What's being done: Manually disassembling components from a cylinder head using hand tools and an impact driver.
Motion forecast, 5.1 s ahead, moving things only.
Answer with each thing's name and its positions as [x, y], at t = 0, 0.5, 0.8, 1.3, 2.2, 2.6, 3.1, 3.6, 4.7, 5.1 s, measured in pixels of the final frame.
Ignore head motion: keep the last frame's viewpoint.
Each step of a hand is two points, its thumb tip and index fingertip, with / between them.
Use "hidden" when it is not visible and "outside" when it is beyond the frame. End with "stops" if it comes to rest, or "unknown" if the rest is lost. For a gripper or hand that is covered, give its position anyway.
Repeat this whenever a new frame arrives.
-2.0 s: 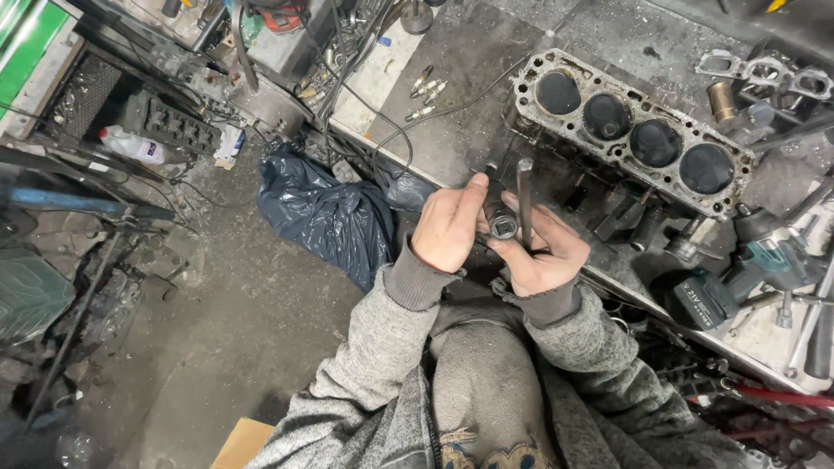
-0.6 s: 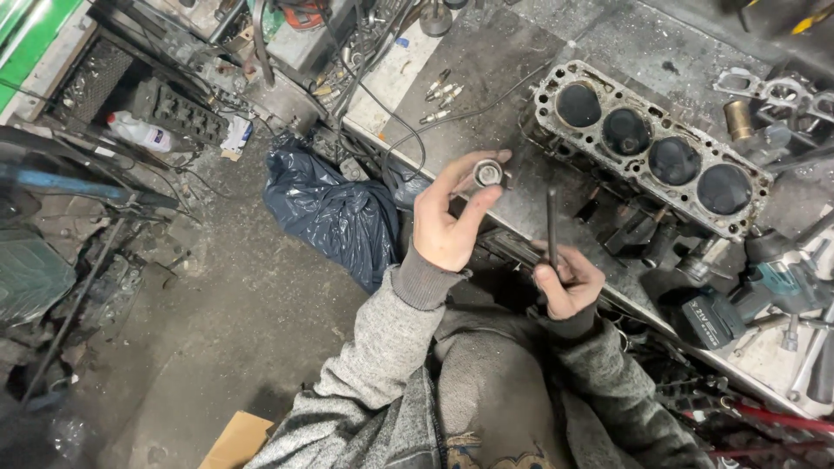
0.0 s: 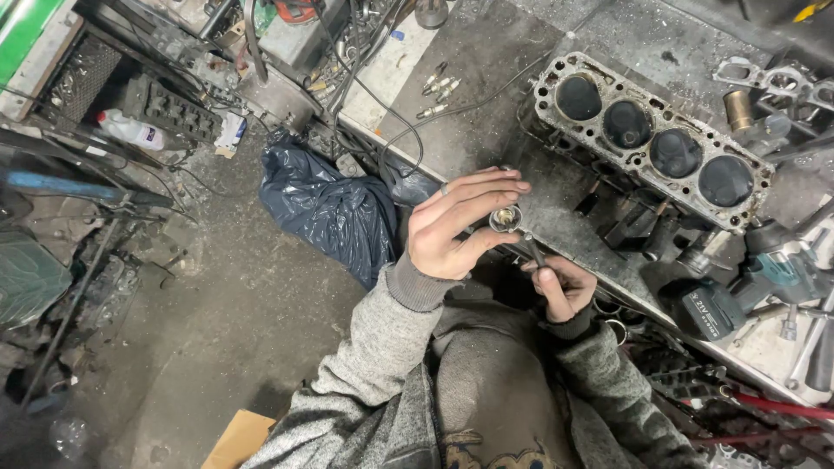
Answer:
deep metal socket: [504, 219] [504, 231] [505, 235] [506, 236] [460, 222] [444, 234] [455, 246] [458, 285] [616, 341] [713, 385]
thin metal rod: [537, 257] [534, 255] [533, 256] [535, 258] [511, 231] [546, 219] [548, 208] stops
left hand: [522, 238]/[511, 194] [517, 251]/[509, 203] [517, 255]/[509, 206] [516, 256]/[509, 209] [480, 238]/[459, 203] [463, 242]/[436, 220] [474, 257]/[444, 231] [477, 305]/[447, 266] [673, 360]/[642, 345] [784, 408]/[751, 391]
right hand: [544, 270]/[530, 267] [541, 269]/[527, 265] [541, 268]/[528, 264] [547, 271]/[528, 265] [531, 255]/[523, 258] [556, 240]/[565, 235] [501, 251]/[507, 223] [454, 284]/[454, 253] [604, 341]/[618, 328] [694, 383]/[708, 378]

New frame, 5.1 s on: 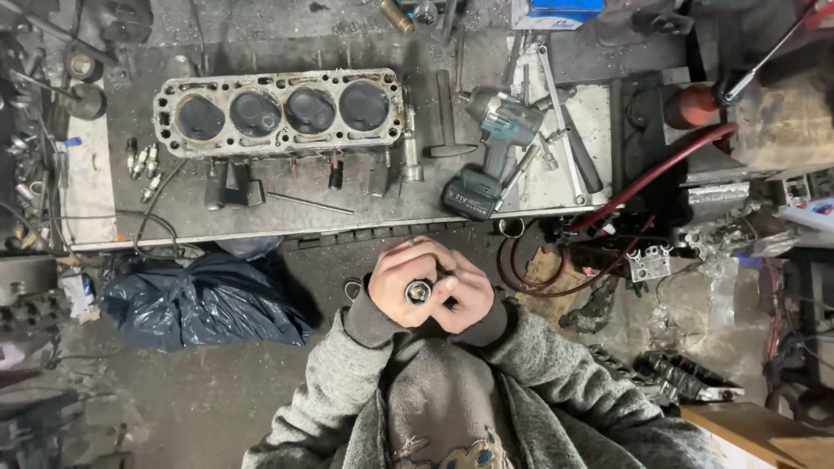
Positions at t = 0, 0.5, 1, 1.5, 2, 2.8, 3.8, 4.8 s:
deep metal socket: [418, 292] [405, 298] [300, 348] [189, 460] outside outside outside outside
left hand: [451, 281]/[430, 283] [437, 280]/[416, 289] [298, 336]/[285, 354] [133, 468]/outside outside outside outside outside
right hand: [426, 291]/[429, 282] [415, 297]/[414, 282] [329, 330]/[329, 325] [229, 417]/[236, 413] outside outside outside outside

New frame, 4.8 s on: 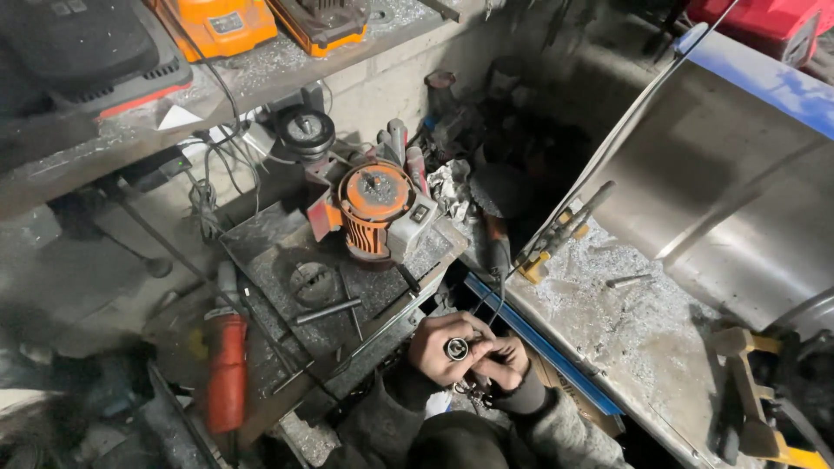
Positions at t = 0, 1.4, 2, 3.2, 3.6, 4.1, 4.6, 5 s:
deep metal socket: [456, 349] [472, 182] [454, 172] [457, 172] [470, 183] [473, 192] [480, 191] [478, 197]
long black screwdriver with metal cap: hidden [587, 25] outside [574, 31] [618, 75] [664, 154] outside hidden
left hand: [486, 342]/[477, 342] [505, 176]/[475, 182] [487, 164]/[452, 180] [491, 166]/[464, 171] [510, 187]/[473, 183] [514, 205]/[481, 193] [518, 209]/[484, 194] [509, 214]/[488, 190]
right hand: [475, 361]/[473, 360] outside/[594, 10] outside outside [751, 1]/[671, 14] [775, 121]/[696, 144] outside outside

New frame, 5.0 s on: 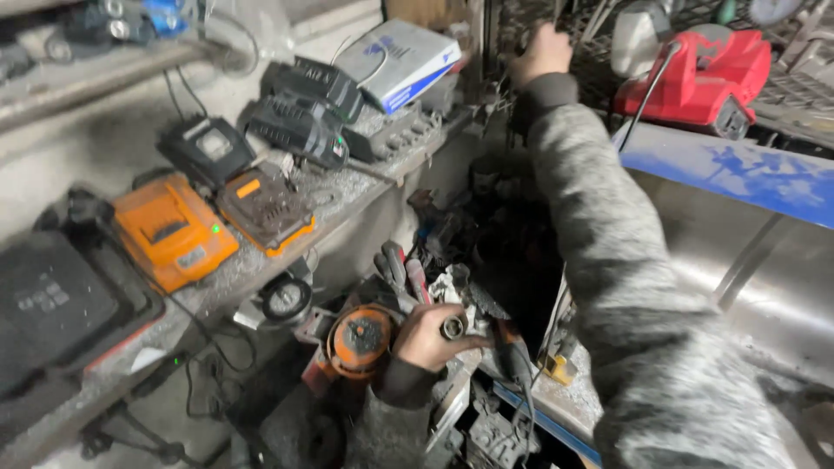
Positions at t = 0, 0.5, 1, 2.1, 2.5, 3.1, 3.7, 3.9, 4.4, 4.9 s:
deep metal socket: [452, 327] [447, 318] [445, 314] [435, 313] [453, 320] outside outside outside outside outside
left hand: [487, 340]/[462, 317] [482, 338]/[454, 317] [479, 335]/[449, 317] [470, 324]/[453, 301] [491, 327]/[461, 306] outside outside outside outside outside
right hand: [512, 55]/[544, 28] [506, 54]/[538, 33] [497, 61]/[523, 32] [500, 66]/[512, 67] [500, 239]/[510, 192] outside outside outside outside outside

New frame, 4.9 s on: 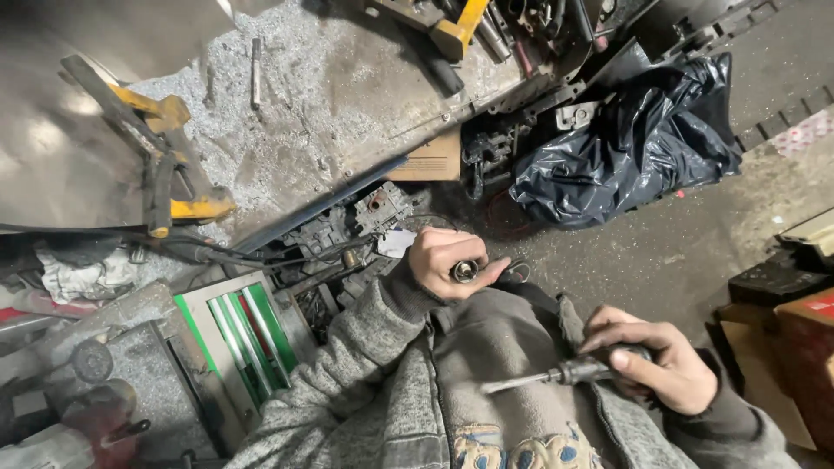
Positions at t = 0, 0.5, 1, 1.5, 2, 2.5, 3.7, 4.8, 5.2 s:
deep metal socket: [464, 271] [499, 297] [510, 285] [497, 286] [509, 280] [513, 275] [519, 297] [512, 268] [488, 275]
grey and yellow handled screwdriver: [573, 373] [620, 344] [612, 345] [605, 360] [622, 362] [653, 361] [627, 344] [606, 330] [632, 351]
left hand: [503, 259]/[474, 267] [532, 281]/[505, 289] [546, 271]/[512, 281] [540, 277]/[532, 278] [549, 261]/[554, 265] [553, 255]/[531, 263] [563, 282]/[526, 292] [543, 245]/[515, 266] [530, 251]/[500, 266]
right hand: [614, 356]/[586, 350] [669, 370]/[665, 330] [660, 403]/[639, 341] [678, 446]/[618, 405] [700, 443]/[641, 411] [685, 446]/[668, 408] [649, 384]/[654, 333] [600, 357]/[610, 333] [649, 389]/[643, 349]

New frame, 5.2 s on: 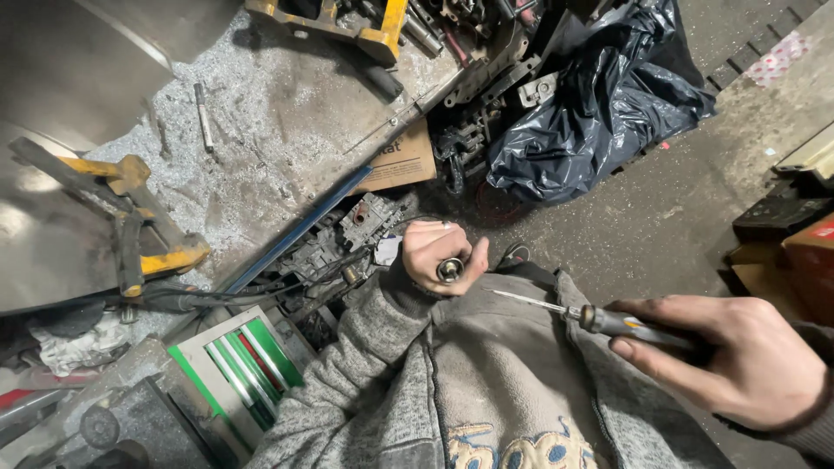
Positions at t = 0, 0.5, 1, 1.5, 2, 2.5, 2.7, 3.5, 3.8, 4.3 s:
deep metal socket: [450, 270] [469, 271] [490, 279] [483, 262] [481, 267] [482, 255] [481, 244] [459, 205] [465, 217] [486, 224]
grey and yellow handled screwdriver: [599, 320] [599, 313] [585, 314] [568, 299] [564, 299] [568, 274] [562, 264] [555, 261] [571, 267] [587, 272]
left hand: [487, 238]/[460, 259] [505, 256]/[476, 263] [517, 262]/[498, 272] [493, 251]/[488, 259] [493, 279]/[488, 267] [494, 273]/[486, 258] [494, 243]/[485, 239] [480, 172]/[459, 197] [495, 190]/[473, 209] [508, 205]/[496, 206]
right hand: [629, 355]/[619, 316] [635, 349]/[621, 294] [622, 359]/[613, 296] [623, 335]/[589, 277] [634, 321]/[576, 279] [624, 288]/[584, 247] [578, 283]/[590, 247] [561, 285]/[588, 277] [576, 294]/[597, 274] [590, 298]/[607, 282]

